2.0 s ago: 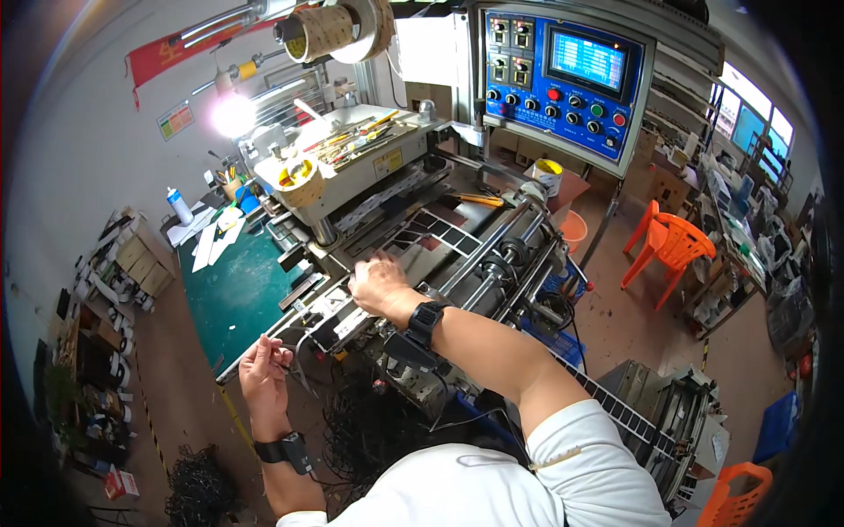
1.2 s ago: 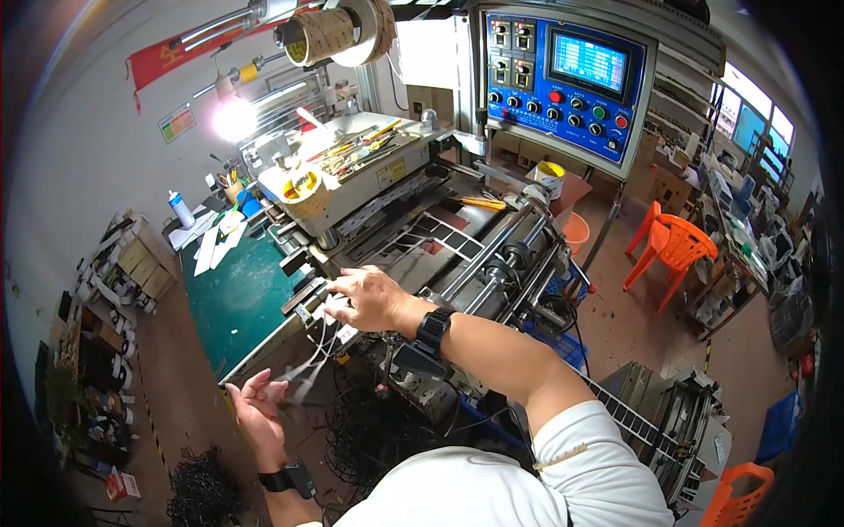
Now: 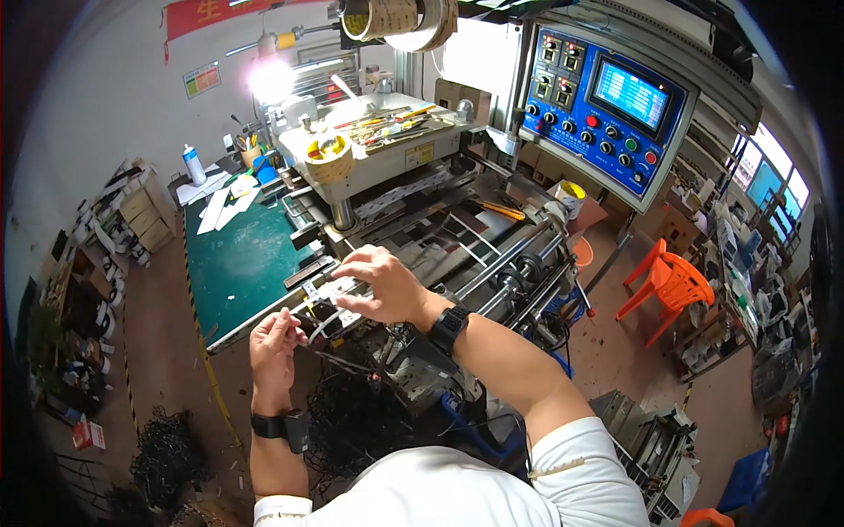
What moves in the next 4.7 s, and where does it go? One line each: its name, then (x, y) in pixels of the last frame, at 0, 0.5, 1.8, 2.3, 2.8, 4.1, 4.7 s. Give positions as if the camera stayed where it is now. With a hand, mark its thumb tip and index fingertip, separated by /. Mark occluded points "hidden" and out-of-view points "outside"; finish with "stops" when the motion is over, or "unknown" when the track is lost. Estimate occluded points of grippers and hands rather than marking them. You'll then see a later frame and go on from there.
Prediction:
black ladder-like waste strip: (314, 324) (305, 327) (328, 290) (302, 308) hidden hidden hidden
left hand: (282, 311)/(294, 323) (252, 322)/(267, 339) (321, 279)/(328, 291) (286, 293)/(288, 309) (226, 288)/(229, 283) (237, 273)/(229, 287) (179, 310)/(171, 334)
right hand: (342, 301)/(340, 273) (364, 271)/(373, 268) (352, 288)/(335, 272) (459, 378)/(447, 360) (521, 526)/outside outside (509, 526)/outside

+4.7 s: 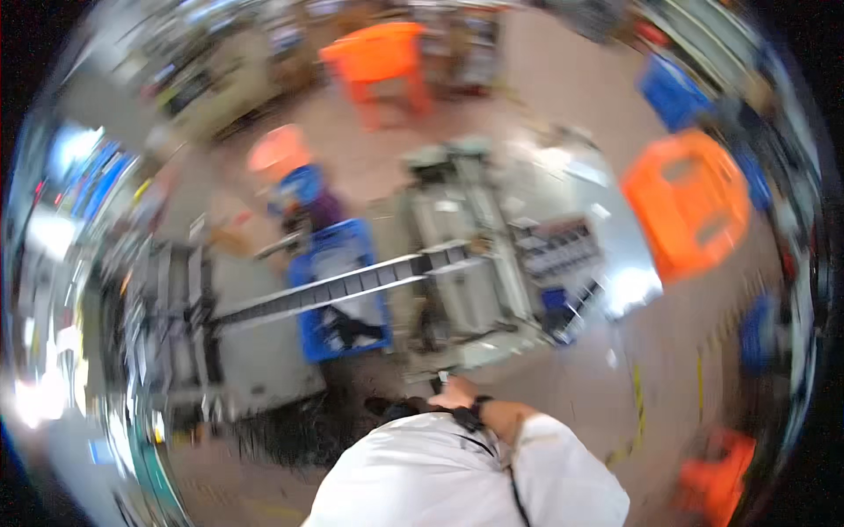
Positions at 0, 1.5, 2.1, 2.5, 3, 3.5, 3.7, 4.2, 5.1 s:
black ladder-like waste strip: hidden (165, 499) (171, 445) (138, 423) (144, 440) (150, 440) (149, 450) (158, 437) (139, 427)
left hand: (147, 503)/(156, 516) outside (204, 524)/(206, 523) (138, 427)/(136, 420) (139, 451)/(144, 447) (135, 469)/(140, 464) (136, 483)/(142, 477) (184, 491)/(189, 484) (145, 429)/(149, 427)
right hand: (434, 401)/(451, 391) (141, 390)/(144, 385) (138, 407)/(137, 400) (131, 420)/(126, 417) (124, 415)/(118, 408) (140, 381)/(142, 376) (141, 393)/(143, 390) (138, 406)/(135, 400) (133, 423)/(127, 427)

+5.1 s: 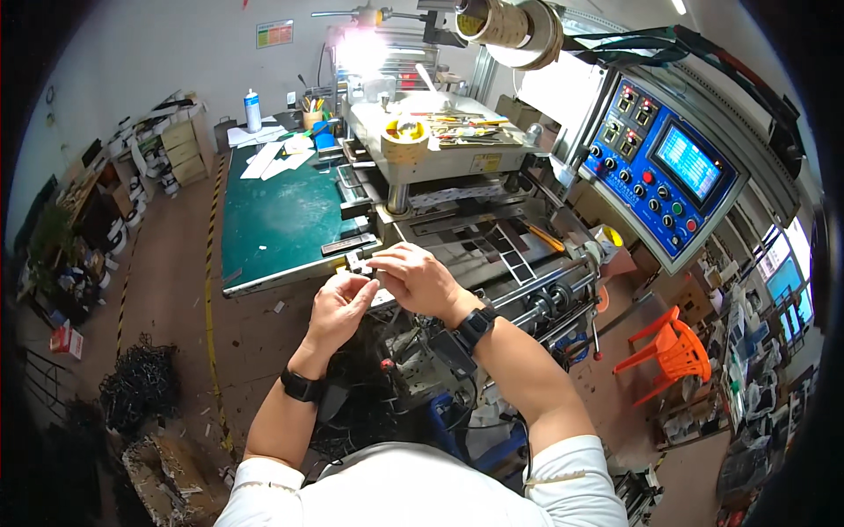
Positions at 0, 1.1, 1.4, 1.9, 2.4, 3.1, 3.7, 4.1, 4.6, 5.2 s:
black ladder-like waste strip: (376, 279) (343, 300) (336, 309) (372, 291) (372, 283) (347, 292) (337, 304) (337, 329) (339, 317) (326, 297)
left hand: (372, 288)/(374, 292) (286, 292)/(296, 304) (270, 308)/(284, 323) (347, 317)/(346, 302) (366, 280)/(377, 288) (305, 279)/(318, 291) (276, 307)/(292, 322) (261, 383)/(266, 394) (308, 492)/(309, 497) (271, 320)/(279, 319)
right hand: (386, 274)/(374, 259) (413, 269)/(413, 265) (409, 264)/(411, 262) (405, 270)/(396, 254) (398, 277)/(379, 262) (421, 249)/(423, 247) (414, 262)/(413, 261) (409, 259)/(408, 251) (398, 266)/(392, 256) (370, 303)/(375, 275)

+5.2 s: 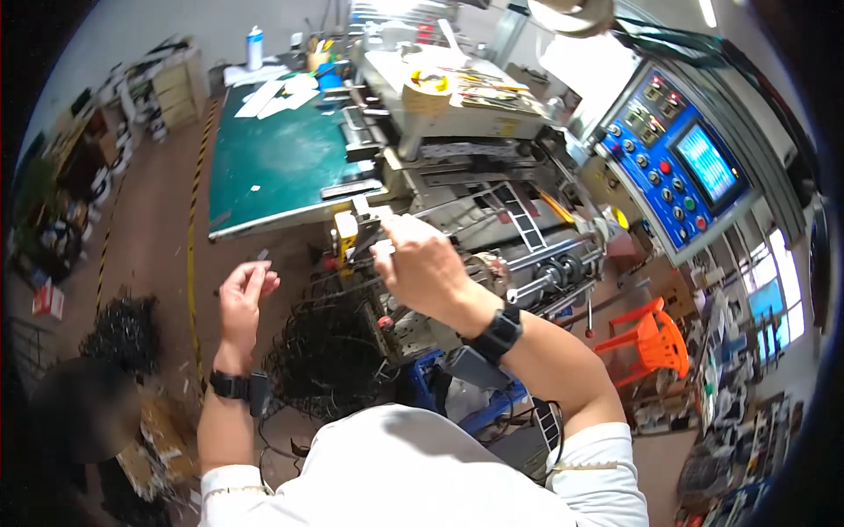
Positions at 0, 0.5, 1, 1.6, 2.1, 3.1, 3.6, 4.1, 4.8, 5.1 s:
black ladder-like waste strip: (323, 246) (410, 225) (389, 214) hidden hidden hidden hidden hidden hidden hidden
small black handwheel: hidden hidden hidden (489, 519) (472, 523) (472, 525) outside outside (467, 520) (466, 522)
left hand: (258, 271)/(267, 270) (439, 210)/(409, 219) (402, 203)/(389, 206) (330, 172)/(308, 178) (416, 211)/(385, 216) (449, 225)/(415, 227) (423, 226)/(387, 231) (422, 217)/(383, 222) (422, 217)/(380, 219) (408, 216)/(364, 221)
right hand: (376, 254)/(383, 224) (360, 280)/(376, 251) (401, 306)/(428, 249) (460, 515)/(460, 517) (451, 517)/(450, 522) (453, 517)/(451, 515) outside outside (449, 512)/(450, 514) (450, 513)/(449, 515)

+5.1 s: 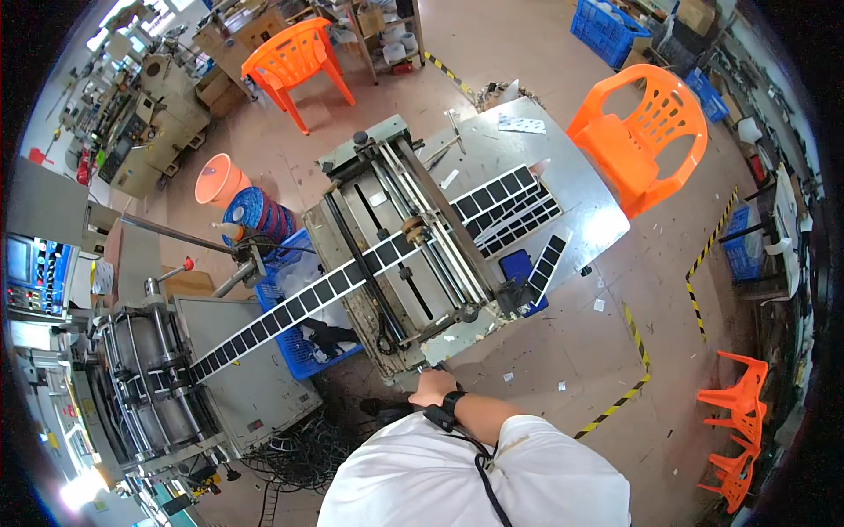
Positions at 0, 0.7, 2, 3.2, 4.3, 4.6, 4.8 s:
black ladder-like waste strip: hidden hidden hidden outside (155, 501) (157, 493) hidden
left hand: (150, 509)/(164, 520) (157, 521)/outside outside unknown
right hand: (415, 396)/(429, 384) (413, 396)/(431, 378) (416, 397)/(432, 383) (158, 481)/(156, 478) (173, 518)/(164, 516) (183, 520)/(179, 516) (189, 526)/(177, 518)

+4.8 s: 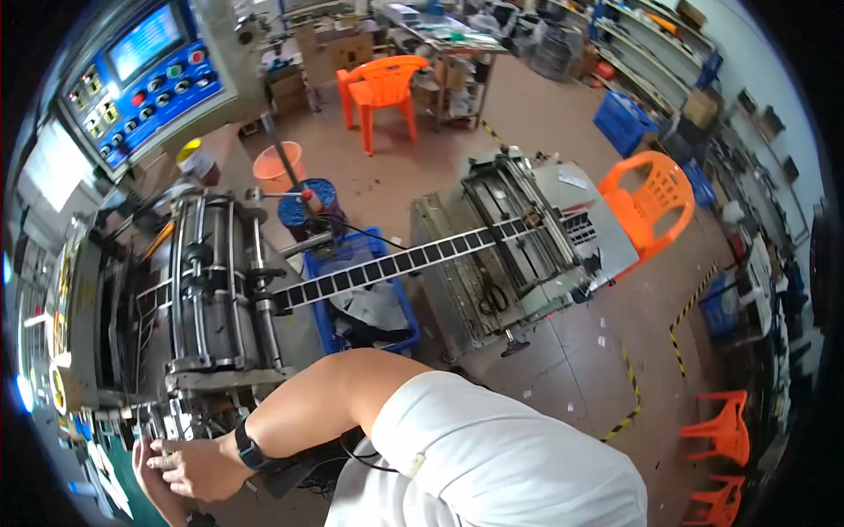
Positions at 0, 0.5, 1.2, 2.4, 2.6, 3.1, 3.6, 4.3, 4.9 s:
black ladder-like waste strip: hidden hidden hidden (169, 514) (195, 514) (204, 526) (207, 522) (236, 515) (203, 466)
left hand: (151, 447)/(148, 435) (164, 454)/(146, 440) (207, 476)/(197, 475) outside outside outside outside outside outside
right hand: (203, 492)/(185, 478) (314, 355)/(283, 320) (598, 228)/(600, 228) (632, 175)/(632, 168) (610, 132)/(609, 122) (224, 230)/(202, 199) (165, 389)/(166, 380) (157, 410)/(147, 410) (174, 438)/(162, 433)

